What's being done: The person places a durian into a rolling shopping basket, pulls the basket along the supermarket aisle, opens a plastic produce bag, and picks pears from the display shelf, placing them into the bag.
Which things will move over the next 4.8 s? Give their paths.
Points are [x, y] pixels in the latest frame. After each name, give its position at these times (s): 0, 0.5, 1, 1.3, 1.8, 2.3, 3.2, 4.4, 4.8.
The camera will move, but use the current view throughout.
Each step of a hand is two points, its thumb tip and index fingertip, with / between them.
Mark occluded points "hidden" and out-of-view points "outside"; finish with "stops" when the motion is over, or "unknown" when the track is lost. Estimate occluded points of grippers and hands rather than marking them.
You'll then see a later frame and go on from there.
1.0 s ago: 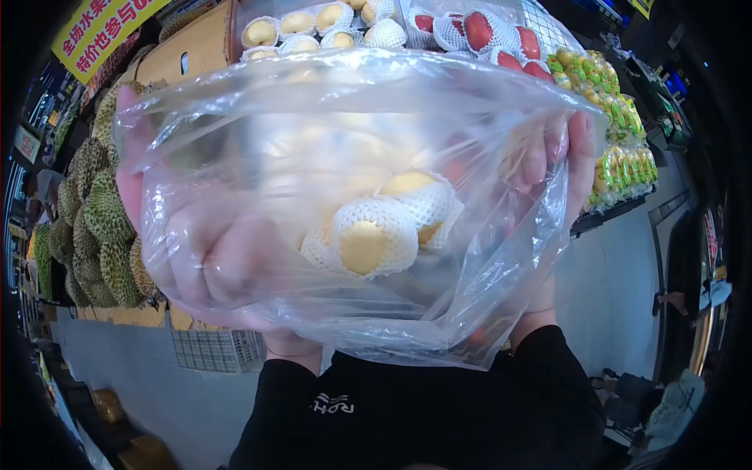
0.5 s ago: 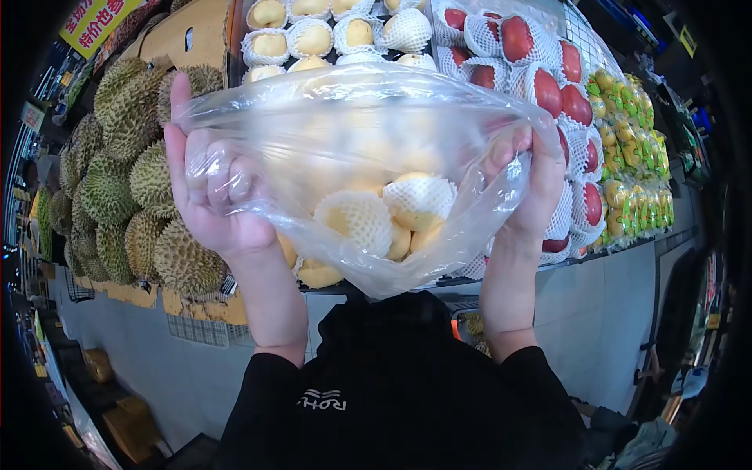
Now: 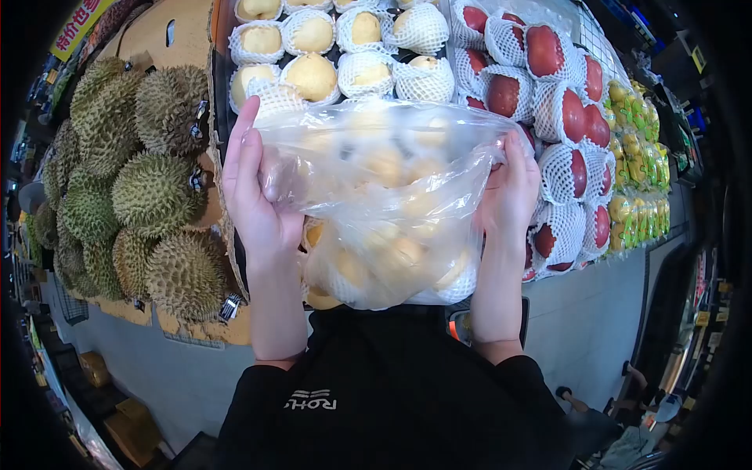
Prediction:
clear plastic produce bag with pears: [385, 202] [383, 189] [388, 199] [397, 230] [371, 244] [348, 243] [383, 236] [405, 241] [439, 212]
yellow pear in white foam net: [277, 103] [277, 103] [277, 103] [277, 103] [277, 103] [277, 103] [267, 94] [421, 188] [424, 214]
left hand: [254, 130]/[261, 101] [300, 173]/[268, 136] [390, 255]/[411, 237] [358, 217]/[369, 195] [336, 250]/[336, 227] [261, 192]/[236, 164] [290, 116]/[224, 79] [426, 231]/[422, 151] [437, 261]/[470, 194]
right hand: [513, 135]/[501, 134] [469, 175]/[512, 145] [427, 251]/[425, 238] [457, 208]/[451, 186] [423, 226]/[428, 191] [350, 237]/[349, 215] [352, 239]/[351, 223] [458, 250]/[466, 229] [489, 184]/[498, 175]

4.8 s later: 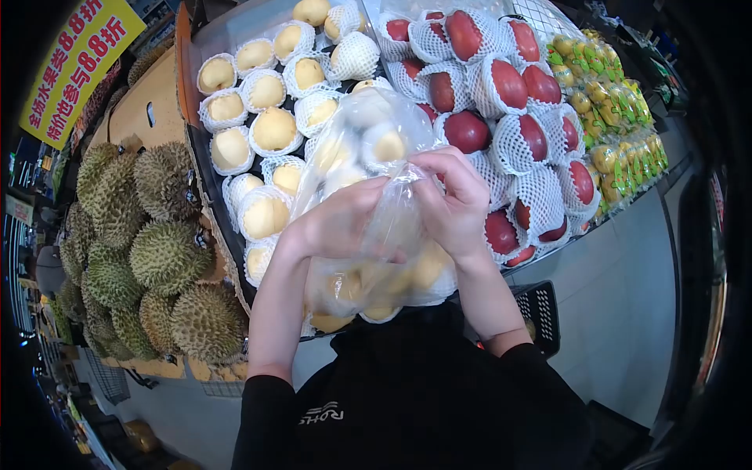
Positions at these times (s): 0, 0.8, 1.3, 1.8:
clear plastic produce bag with pears: [374, 211] [355, 240] [361, 235] [372, 229]
yellow pear in white foam net: [386, 221] [402, 266] [424, 264] [420, 254]
left hand: [397, 257]/[412, 189] [308, 212]/[279, 190] [302, 235]/[273, 210] [338, 238]/[335, 217]
right hand: [414, 174]/[417, 163] [403, 225]/[400, 212] [449, 215]/[447, 190] [442, 232]/[429, 222]

